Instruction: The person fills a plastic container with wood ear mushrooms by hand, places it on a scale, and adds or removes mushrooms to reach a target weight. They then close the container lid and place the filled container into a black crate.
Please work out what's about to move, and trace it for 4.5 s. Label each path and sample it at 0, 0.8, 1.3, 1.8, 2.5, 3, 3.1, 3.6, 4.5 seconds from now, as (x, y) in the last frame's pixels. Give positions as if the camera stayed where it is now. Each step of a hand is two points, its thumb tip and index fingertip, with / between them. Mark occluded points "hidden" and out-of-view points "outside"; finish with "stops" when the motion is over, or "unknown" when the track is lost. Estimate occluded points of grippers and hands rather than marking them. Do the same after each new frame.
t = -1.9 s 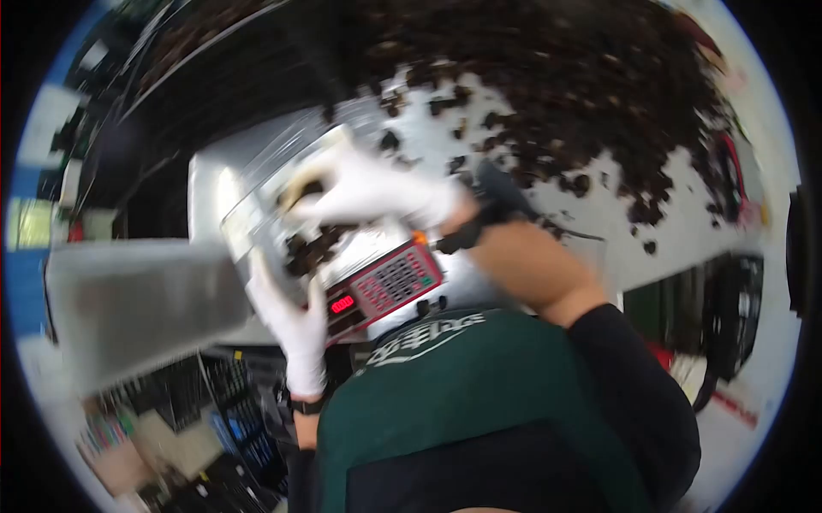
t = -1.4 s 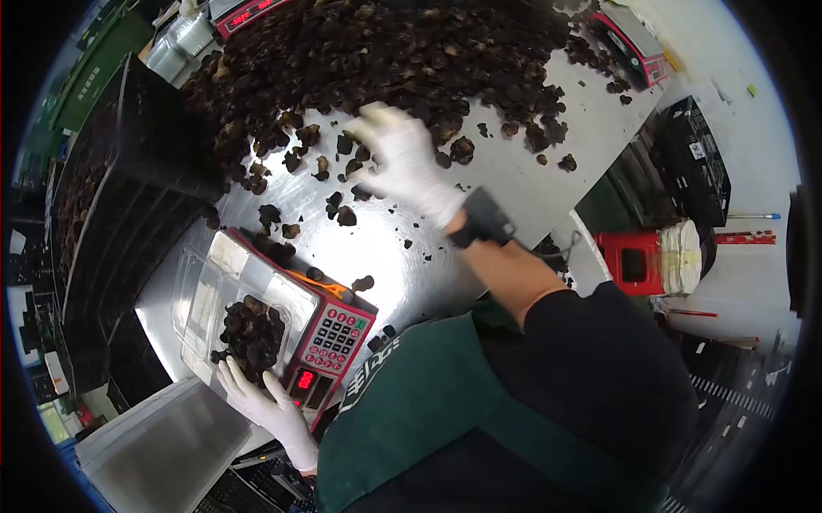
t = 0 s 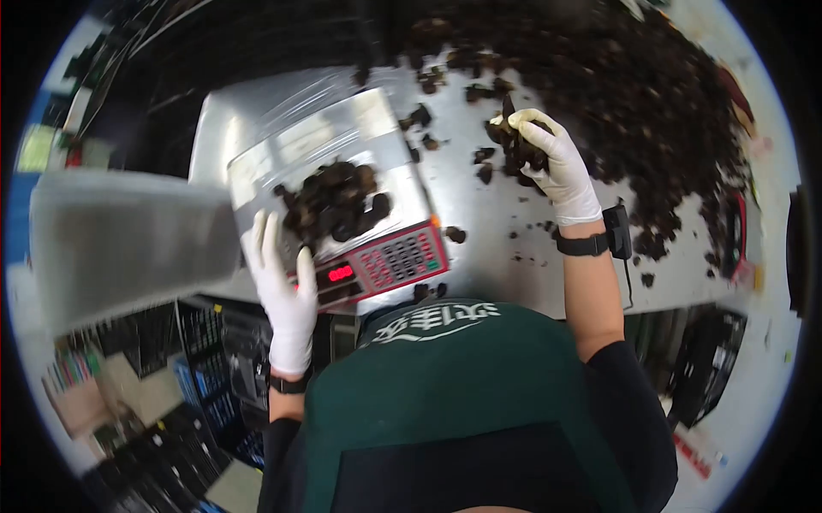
handful of wood ear mushrooms: (519, 145) (326, 192) (334, 196) (351, 159) (522, 205) (481, 185) (430, 166) hidden hidden
left hand: (300, 252)/(275, 215) (301, 209)/(296, 199) (270, 240)/(268, 233) (239, 229)/(236, 216) (246, 161)/(242, 149) (287, 177)/(293, 158) (296, 195)/(306, 170) (287, 234)/(266, 220) (211, 271)/(197, 253)
right hand: (522, 123)/(510, 121) (321, 209)/(312, 196) (347, 213)/(306, 187) (345, 173)/(322, 158) (511, 166)/(491, 160) (465, 142)/(439, 142) (415, 130)/(391, 125) (311, 177)/(297, 157) (414, 128)/(399, 105)

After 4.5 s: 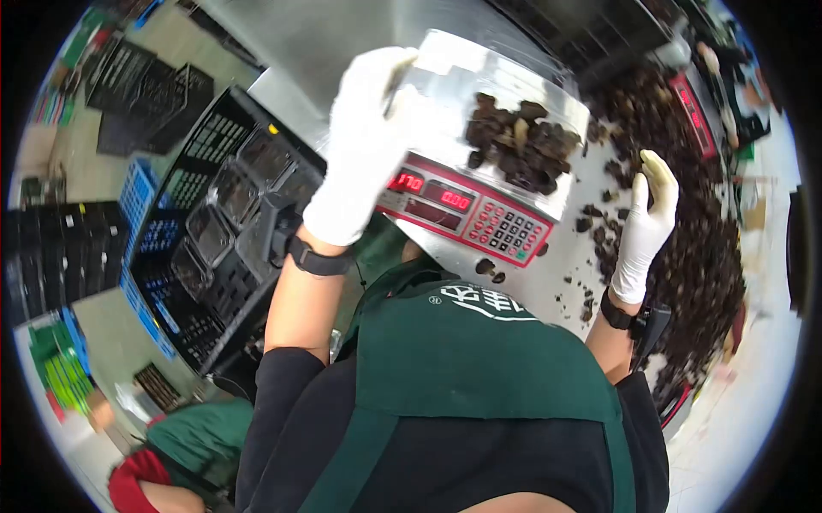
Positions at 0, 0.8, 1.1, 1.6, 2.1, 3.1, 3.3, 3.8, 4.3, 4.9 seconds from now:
clear plastic clamshell container: (524, 128) (533, 129) (516, 142) (562, 133) (534, 89) (544, 244) (537, 235) (497, 243) (388, 219) (231, 284)
left hand: (414, 87)/(420, 58) (500, 67)/(525, 45) (467, 142)/(479, 111) (477, 203)/(465, 117) (402, 207)/(396, 192) (599, 278)/(532, 170) (547, 270)/(532, 173) (481, 239)/(467, 171) (277, 231)/(289, 172) (218, 311)/(219, 305)
right hand: (640, 175)/(646, 156) (601, 213)/(598, 192) (579, 184)/(575, 164) (600, 195)/(611, 158) (597, 169)/(618, 117) (619, 277)/(611, 216) (619, 251)/(603, 190) (592, 259)/(574, 198) (625, 227)/(579, 175) (557, 237)/(540, 203)

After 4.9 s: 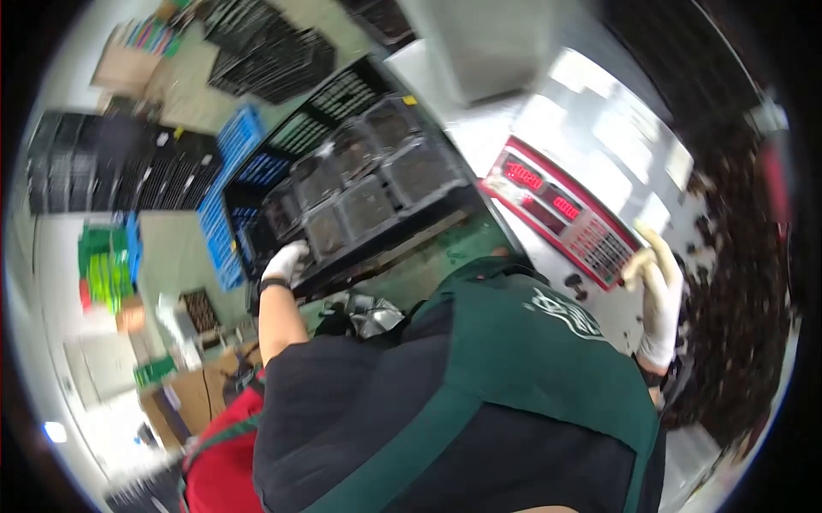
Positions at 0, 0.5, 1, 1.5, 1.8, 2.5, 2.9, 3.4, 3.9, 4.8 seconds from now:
clear plastic clamshell container: hidden hidden hidden hidden hidden hidden (636, 141) (648, 151) (658, 172) (640, 166)
handful of wood ear mushrooms: hidden hidden hidden hidden hidden hidden (691, 326) (703, 319) (703, 297) (711, 188)
left hand: (305, 250)/(307, 247) (425, 181)/(423, 180) (449, 171)/(446, 176) (285, 57)/(285, 47) unknown
right hand: (646, 257)/(637, 225) (645, 318)/(648, 313) (618, 331)/(619, 328) (633, 322)/(633, 315) (656, 306)/(656, 297) (659, 365)/(663, 360) (681, 330)/(704, 327) (703, 315)/(712, 312) (702, 288)/(708, 290) (730, 178)/(715, 172)

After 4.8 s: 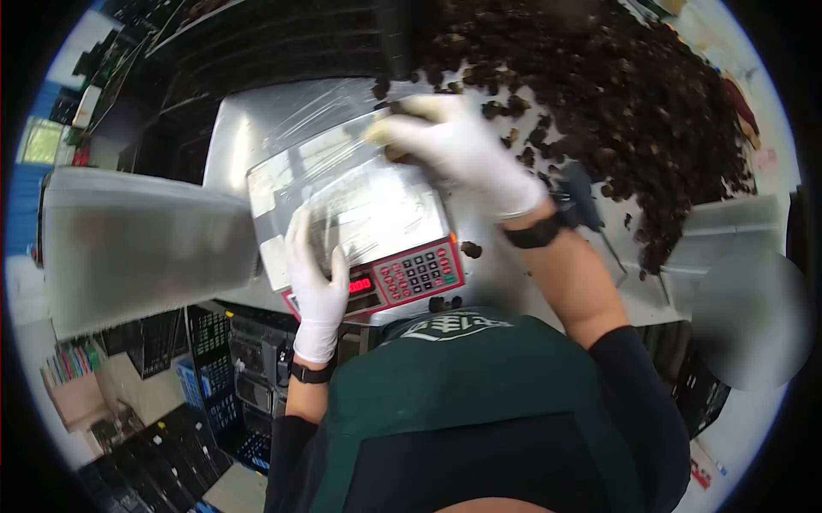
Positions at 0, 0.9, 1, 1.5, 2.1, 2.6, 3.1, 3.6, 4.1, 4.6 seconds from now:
clear plastic clamshell container: (353, 199) (366, 184) (366, 186) (358, 183) (362, 190) (364, 184) (355, 188) stops
handful of wood ear mushrooms: (401, 139) (367, 208) (367, 208) (367, 208) hidden hidden hidden hidden hidden hidden
handful of wood ear mushrooms: hidden hidden (560, 119) (561, 113) (352, 200) (372, 199) hidden hidden hidden hidden
handful of wood ear mushrooms: hidden hidden hidden hidden hidden (532, 131) (525, 114) (487, 121) (357, 196) (364, 207)
left hand: (333, 251)/(306, 210) (357, 225)/(355, 201) (354, 225)/(353, 200) (338, 232)/(331, 191) (335, 227)/(302, 191) (349, 222)/(329, 179) (291, 228)/(249, 199) (235, 265)/(199, 242) (352, 238)/(320, 193) (262, 220)/(227, 183)
right hand: (378, 128)/(373, 137) (552, 150)/(557, 131) (555, 122)/(564, 99) (560, 94)/(561, 95) (355, 211)/(341, 181) (519, 141)/(534, 106) (525, 124)/(523, 119) (469, 114)/(465, 110) (351, 214)/(339, 163) (412, 164)/(403, 139)

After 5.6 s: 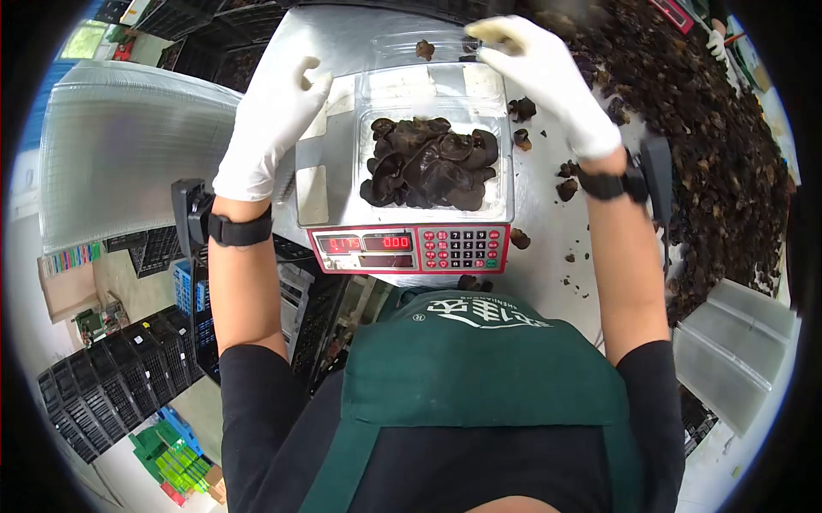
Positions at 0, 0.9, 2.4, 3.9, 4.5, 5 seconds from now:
clear plastic clamshell container: (430, 139) (431, 125) (445, 136) (239, 366) (259, 385) (259, 385)
small brown mushroom piece: (425, 50) (516, 108) hidden hidden hidden hidden
left hand: (327, 74)/(313, 57) (360, 69)/(364, 35) (313, 237)/(285, 192) (227, 380)/(224, 371) (239, 345)/(237, 347) (220, 356)/(218, 359)
right hand: (483, 53)/(476, 31) (520, 128)/(510, 91) (527, 181)/(522, 157) (359, 274)/(339, 250) (444, 248)/(424, 230) (539, 250)/(531, 232)

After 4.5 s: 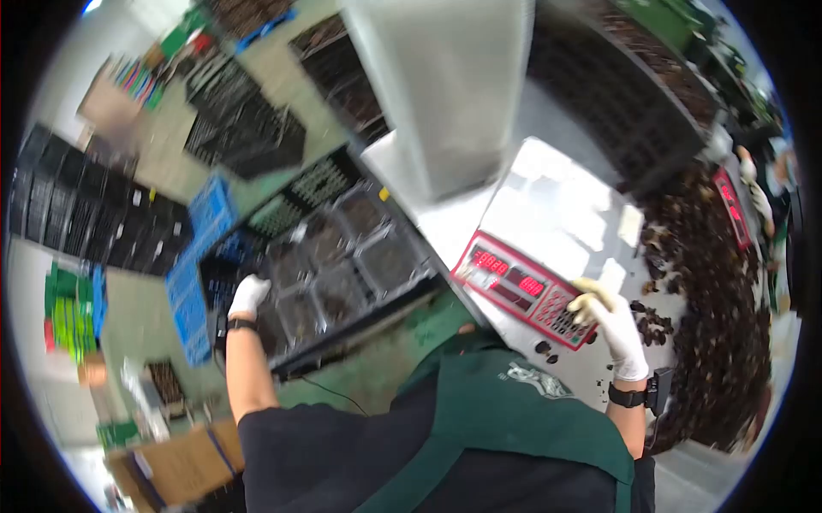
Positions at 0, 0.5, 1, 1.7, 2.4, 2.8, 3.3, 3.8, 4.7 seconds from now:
handful of wood ear mushrooms: hidden hidden hidden hidden hidden (641, 318) (676, 328) (643, 318) (587, 248)
left hand: (268, 282)/(260, 282) (231, 277)/(225, 278) (266, 262)/(261, 249) outside (567, 275)/(581, 264) (557, 283)/(582, 263) (562, 291)/(586, 272) (572, 288)/(586, 265) (566, 285)/(579, 274)
right hand: (589, 302)/(577, 285) (615, 341)/(610, 330) (636, 334)/(631, 321) (627, 439)/(629, 429) (660, 332)/(665, 318) (638, 319)/(653, 301) (677, 317)/(674, 318) (642, 318)/(643, 309) (655, 268)/(661, 254)

